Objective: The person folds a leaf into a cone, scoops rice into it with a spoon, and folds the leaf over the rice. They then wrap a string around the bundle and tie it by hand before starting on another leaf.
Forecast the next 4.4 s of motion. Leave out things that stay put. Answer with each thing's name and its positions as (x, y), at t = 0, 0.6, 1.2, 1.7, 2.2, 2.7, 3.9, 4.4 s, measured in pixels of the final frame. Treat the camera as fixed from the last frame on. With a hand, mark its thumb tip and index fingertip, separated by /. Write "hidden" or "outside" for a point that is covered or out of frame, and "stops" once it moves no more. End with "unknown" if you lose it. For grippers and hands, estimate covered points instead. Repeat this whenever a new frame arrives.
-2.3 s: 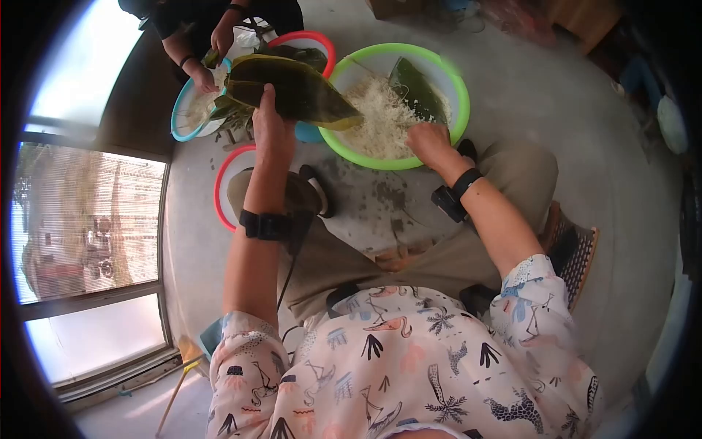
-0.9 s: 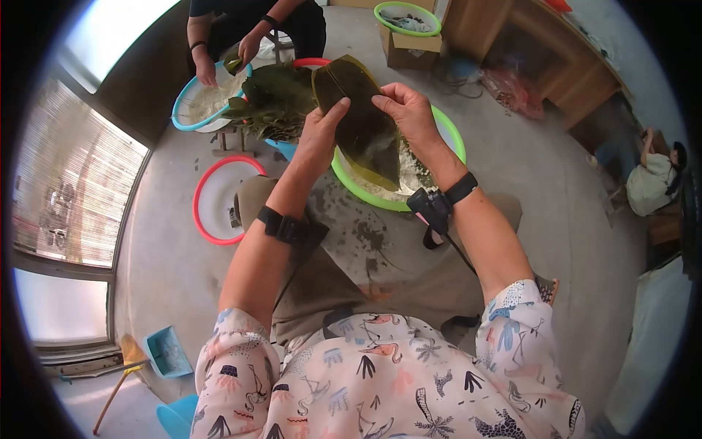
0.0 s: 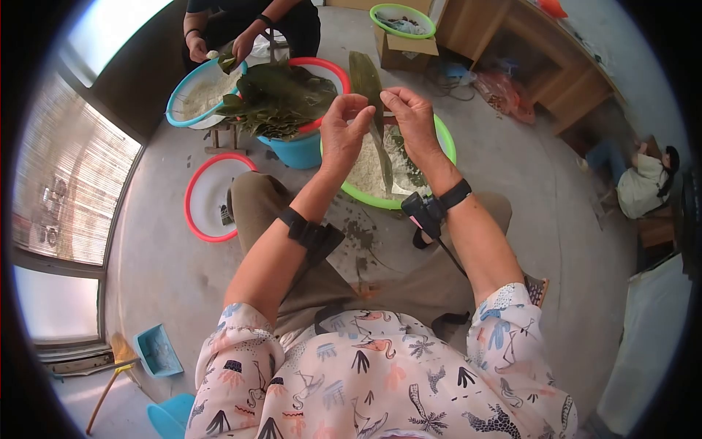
broad dark green bamboo leaf: (373, 115) (375, 123) (377, 126) (377, 128) (378, 131) stops
left hand: (372, 110)/(366, 104) (379, 118)/(366, 113) (370, 118)/(369, 114) (369, 118)/(368, 116) (368, 119)/(368, 117) (376, 122)/(372, 116) (377, 124)/(376, 123) (371, 121)/(374, 119)
right hand: (385, 96)/(379, 98) (384, 107)/(378, 111) (387, 108)/(380, 108) (385, 109)/(383, 111) (385, 110)/(383, 114) (386, 113)/(381, 118) (390, 117)/(388, 118) (388, 126)/(388, 118)

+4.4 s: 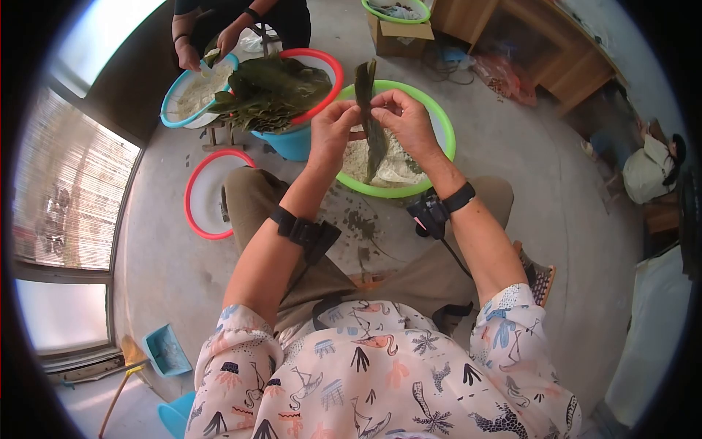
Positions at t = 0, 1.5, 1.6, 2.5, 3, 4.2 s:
broad dark green bamboo leaf: (370, 119) (346, 106) (343, 108) (316, 120) (299, 134) (308, 145)
left hand: (357, 108)/(361, 106) (337, 108)/(338, 104) (330, 108)/(335, 106) (297, 113)/(301, 114) (279, 129)/(282, 129) (319, 160)/(318, 161)
right hand: (376, 112)/(376, 104) (352, 100)/(344, 97) (347, 104)/(341, 98) (345, 156)/(347, 141) (343, 171)/(345, 154) (343, 147)/(344, 147)

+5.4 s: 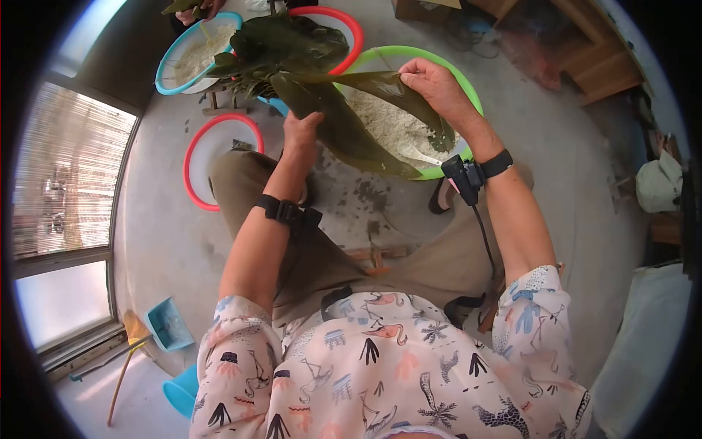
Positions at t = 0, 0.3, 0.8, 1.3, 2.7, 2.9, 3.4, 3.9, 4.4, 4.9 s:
broad dark green bamboo leaf: (341, 127) (339, 120) (343, 106) (381, 64) (407, 116) (391, 111) (377, 104) (361, 103) (348, 115) (341, 130)
olive green bamboo leaf: (393, 90) (400, 86) (415, 111) (415, 113) (410, 104) (395, 97) (382, 89) (369, 90) (351, 102) (343, 117)
left hand: (321, 114)/(316, 97) (322, 111)/(321, 97) (327, 94)/(327, 82) (372, 83)/(383, 70) (401, 120)/(408, 108) (382, 97)/(387, 84) (355, 75)/(357, 59) (338, 79)/(343, 68) (316, 89)/(326, 80) (278, 104)/(310, 90)
right hand: (404, 76)/(401, 78) (430, 65)/(417, 57) (457, 111)/(432, 80) (445, 88)/(419, 74) (476, 47)/(459, 16) (467, 71)/(460, 62) (426, 122)/(429, 112) (428, 120)/(435, 116) (398, 130)/(396, 124) (385, 141)/(385, 141)

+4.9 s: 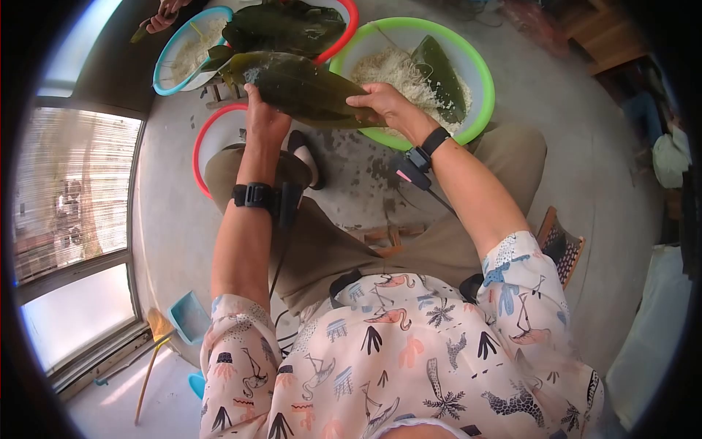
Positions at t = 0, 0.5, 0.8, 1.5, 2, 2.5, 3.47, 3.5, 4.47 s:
broad dark green bamboo leaf: (305, 97) (304, 97) (309, 104) (316, 110) (316, 105) (310, 90) (315, 63) (316, 60) (332, 44)
olive green bamboo leaf: (305, 85) (303, 83) (305, 80) (304, 82) (303, 69) (309, 77) (317, 57) (318, 54) (334, 38)
left hand: (245, 83)/(274, 67) (272, 84)/(273, 69) (279, 96)/(273, 74) (287, 97)/(284, 79) (275, 77)/(278, 67) (272, 76)/(275, 65) (278, 49)/(280, 37) (279, 47)/(281, 34) unknown
right hand: (347, 100)/(348, 100) (352, 96)/(354, 96) (354, 95)/(356, 95) (358, 93)/(359, 95) (358, 86)/(359, 89) (353, 101)/(352, 100) (380, 106)/(381, 108) (382, 105)/(383, 108) (401, 89)/(400, 91)

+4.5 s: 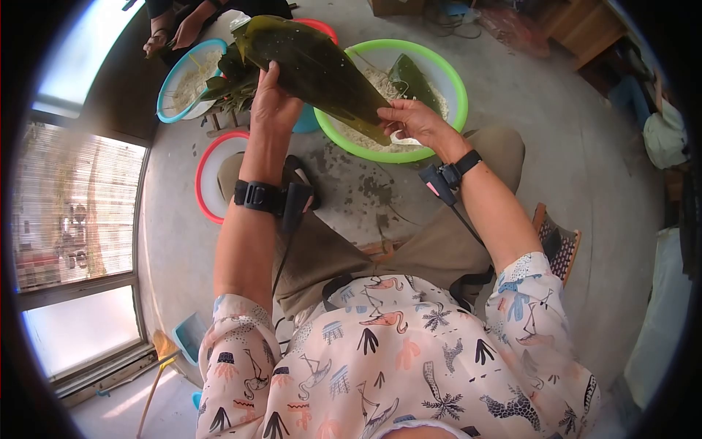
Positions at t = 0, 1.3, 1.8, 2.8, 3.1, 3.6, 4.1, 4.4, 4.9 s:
broad dark green bamboo leaf: (315, 75) (359, 109) (362, 112) (366, 104) (364, 103) (360, 103) (360, 104) (364, 111) (373, 115)
olive green bamboo leaf: (317, 69) (364, 106) (366, 108) (370, 102) (368, 101) (364, 101) (364, 102) (368, 109) (376, 113)
right hand: (380, 112)/(380, 114) (376, 103)/(364, 95) (376, 85)/(369, 89) (376, 71)/(369, 71) (372, 67)/(365, 68) (365, 71)/(359, 76) (359, 74)/(353, 76) (368, 68)/(360, 72) (385, 65)/(373, 69)

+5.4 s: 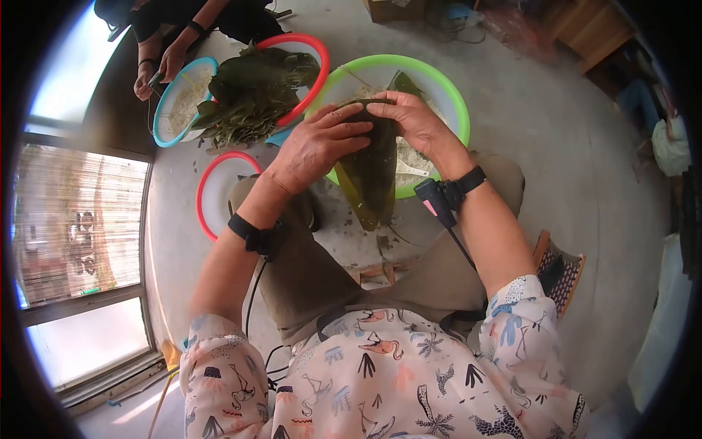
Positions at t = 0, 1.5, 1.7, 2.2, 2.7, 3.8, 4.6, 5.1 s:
broad dark green bamboo leaf: (369, 161) (350, 160) (349, 159) (351, 160) (353, 158) (353, 157) (359, 164) (363, 163)
olive green bamboo leaf: (372, 159) (352, 157) (352, 157) (353, 158) (355, 156) (356, 155) (361, 161) (365, 161)
left hand: (341, 148)/(366, 138) (338, 115)/(331, 108) (338, 114)/(333, 108) (343, 116)/(339, 111) (342, 112)/(335, 109) (347, 123)/(350, 103) (350, 128)/(355, 111) (347, 116)/(355, 117)
right hand: (372, 104)/(367, 102) (352, 105)/(352, 103) (355, 106)/(356, 103) (353, 107)/(356, 105) (354, 110)/(365, 101) (360, 109)/(363, 101) (354, 118)/(357, 105) (367, 119)/(365, 108)

